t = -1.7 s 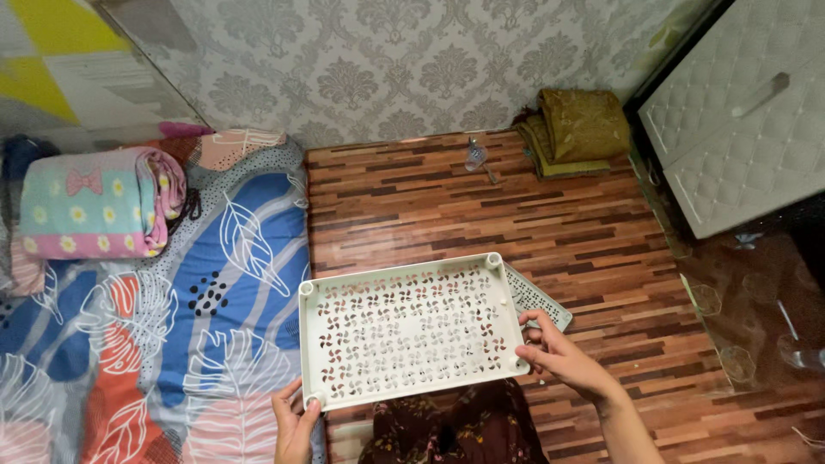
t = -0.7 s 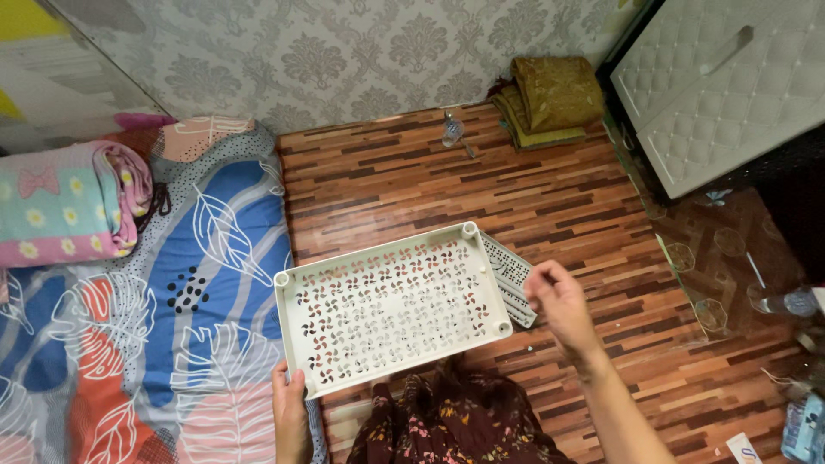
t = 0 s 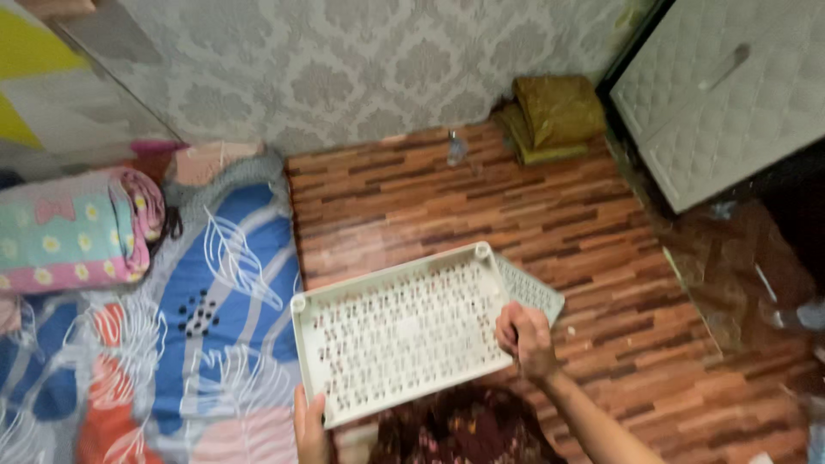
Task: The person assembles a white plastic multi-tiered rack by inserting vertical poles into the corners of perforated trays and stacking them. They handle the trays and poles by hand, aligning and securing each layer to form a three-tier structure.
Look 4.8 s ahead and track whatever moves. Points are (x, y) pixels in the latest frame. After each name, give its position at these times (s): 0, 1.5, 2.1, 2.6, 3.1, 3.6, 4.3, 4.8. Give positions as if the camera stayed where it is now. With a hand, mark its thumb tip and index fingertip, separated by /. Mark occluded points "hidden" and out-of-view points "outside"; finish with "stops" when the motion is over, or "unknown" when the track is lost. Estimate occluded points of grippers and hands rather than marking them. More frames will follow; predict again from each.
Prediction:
white plastic three-tier rack: (406, 335) (406, 331) (405, 337) (406, 336) (414, 320) (412, 336) stops
left hand: (319, 398)/(319, 378) (313, 374)/(322, 354) (314, 378)/(321, 351) (293, 369)/(325, 360) (312, 372)/(336, 368) (318, 388)/(331, 373) (314, 382)/(333, 377) (311, 379)/(332, 377)
right hand: (516, 306)/(515, 338) (535, 287)/(529, 319) (529, 289)/(525, 322) (515, 291)/(514, 322) (314, 393)/(347, 396) (261, 378)/(286, 397) (254, 379)/(282, 403) (254, 379)/(280, 401)

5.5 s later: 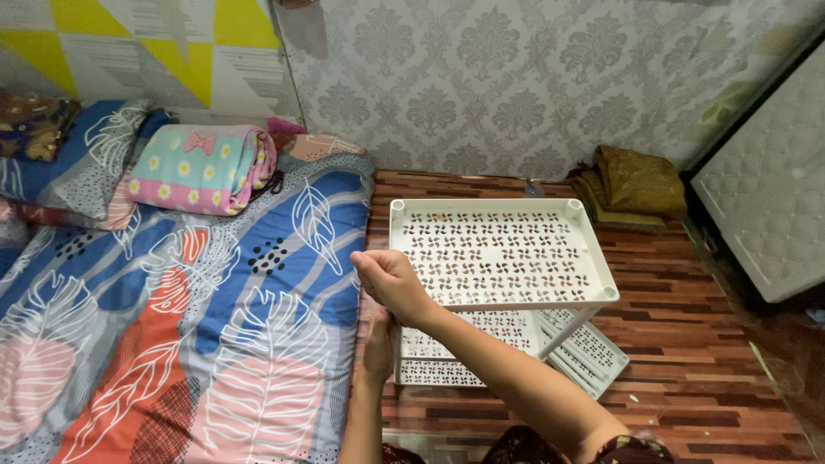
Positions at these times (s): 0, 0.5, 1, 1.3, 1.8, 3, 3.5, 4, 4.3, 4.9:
white plastic three-tier rack: (487, 280) (471, 286) (471, 291) (472, 291) (476, 296) (474, 291) (476, 300) (465, 301) (464, 304) (460, 305)
left hand: (381, 310)/(402, 298) (363, 301)/(379, 279) (373, 284)/(370, 262) (373, 284)/(370, 260) (377, 286)/(374, 261) (369, 249)/(380, 237) (523, 343)/(445, 313) (458, 343)/(408, 288) (444, 339)/(403, 284) (432, 346)/(395, 286)
right hand: (358, 256)/(370, 283) (491, 243)/(507, 273) (587, 224)/(592, 262) (577, 227)/(584, 259) (607, 228)/(608, 260) (585, 243)/(578, 248) (594, 264)/(586, 266) (568, 319)/(562, 301) (546, 332)/(562, 298) (544, 338)/(553, 308)

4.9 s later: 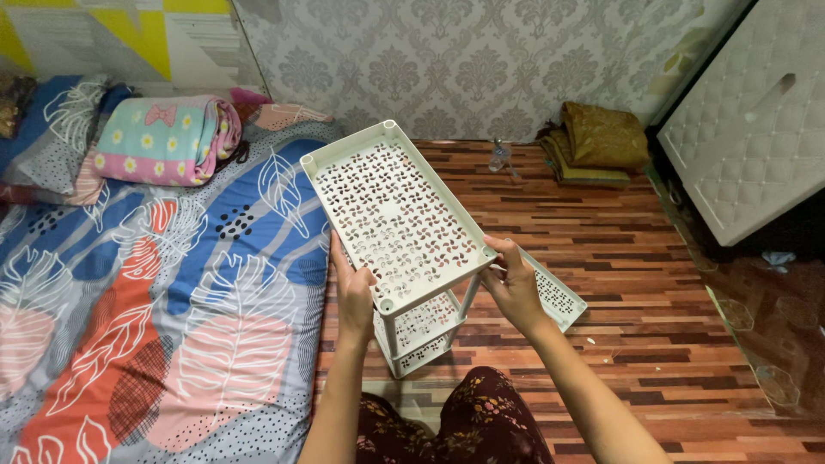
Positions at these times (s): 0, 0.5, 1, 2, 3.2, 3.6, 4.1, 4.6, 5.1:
left hand: (369, 274)/(338, 225) (385, 273)/(332, 242) (380, 286)/(345, 247) (383, 288)/(346, 247) (387, 290)/(348, 248) (385, 290)/(348, 248) (386, 292)/(348, 247) (375, 294)/(354, 257) (368, 288)/(373, 285)
right hand: (480, 268)/(486, 240) (480, 271)/(486, 242) (551, 177)/(549, 222) (490, 187)/(494, 234) (489, 177)/(491, 222) (492, 175)/(493, 219) (500, 189)/(495, 228) (497, 256)/(478, 274) (483, 278)/(470, 297)

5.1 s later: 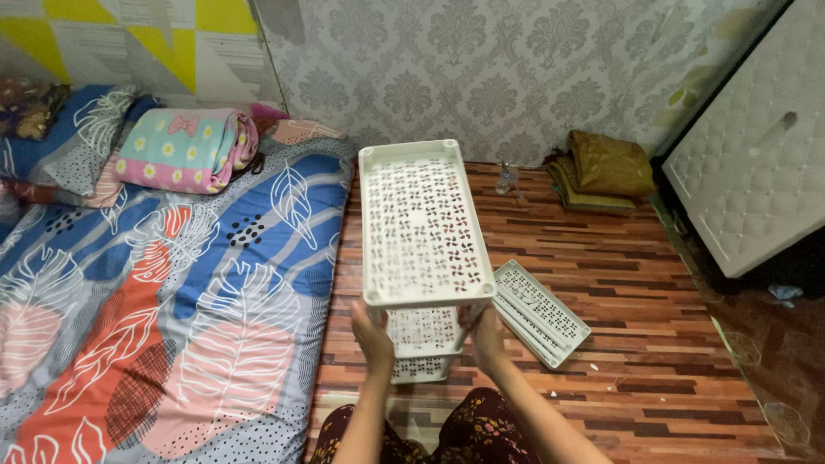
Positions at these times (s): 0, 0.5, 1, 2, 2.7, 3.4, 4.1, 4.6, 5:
white plastic three-tier rack: (419, 251) (433, 245) (432, 248) (432, 249) (428, 267) stops
left hand: (374, 299)/(379, 296) (429, 310)/(431, 296) (440, 307)/(444, 304) (437, 310)/(442, 318) (383, 309)/(386, 308) (373, 306)/(376, 310) (372, 307)/(374, 305) (372, 311)/(374, 309) (373, 316)/(377, 313)
right hand: (487, 293)/(474, 312) (431, 320)/(419, 306) (466, 294)/(473, 315) (390, 258)/(412, 299) (521, 255)/(534, 218) (531, 259)/(532, 224) (531, 256)/(529, 229) (554, 246)/(549, 227) (592, 161)/(575, 204)

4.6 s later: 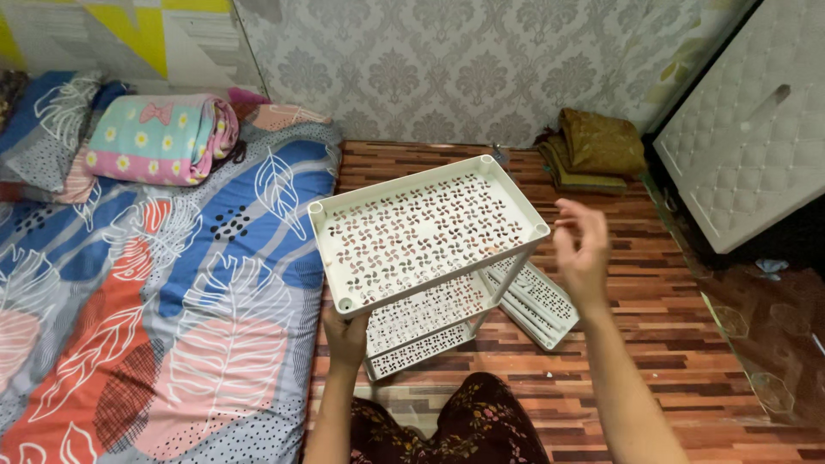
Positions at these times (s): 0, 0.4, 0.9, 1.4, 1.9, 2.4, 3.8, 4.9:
right hand: (558, 231)/(553, 212) (599, 141)/(582, 187) (590, 132)/(572, 183) (551, 160)/(544, 196) (557, 167)/(548, 202) (594, 133)/(576, 177) (298, 265)/(308, 295) (380, 238)/(384, 271)

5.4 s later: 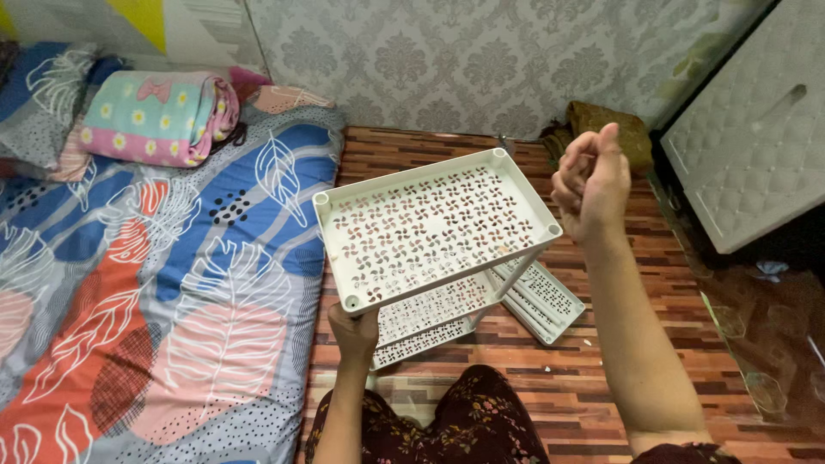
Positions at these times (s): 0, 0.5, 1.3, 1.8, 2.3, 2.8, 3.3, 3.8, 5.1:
white plastic three-tier rack: (431, 254) (427, 252) (431, 248) (431, 245) (430, 245) (435, 243) (438, 239) (441, 244) (447, 245)
left hand: (377, 297)/(378, 299) (362, 303)/(356, 283) (320, 262)/(341, 269) (322, 258)/(342, 273) (324, 259)/(344, 275) (329, 260)/(347, 272) (333, 260)/(351, 273) (340, 264)/(354, 275) (339, 269)/(341, 264)
right hand: (618, 128)/(578, 173) (570, 166)/(561, 186) (552, 230)/(536, 236) (573, 179)/(566, 225) (582, 110)/(572, 156) (517, 101)/(521, 134) (521, 93)/(523, 130) (468, 82)/(477, 114) (282, 193)/(307, 229)

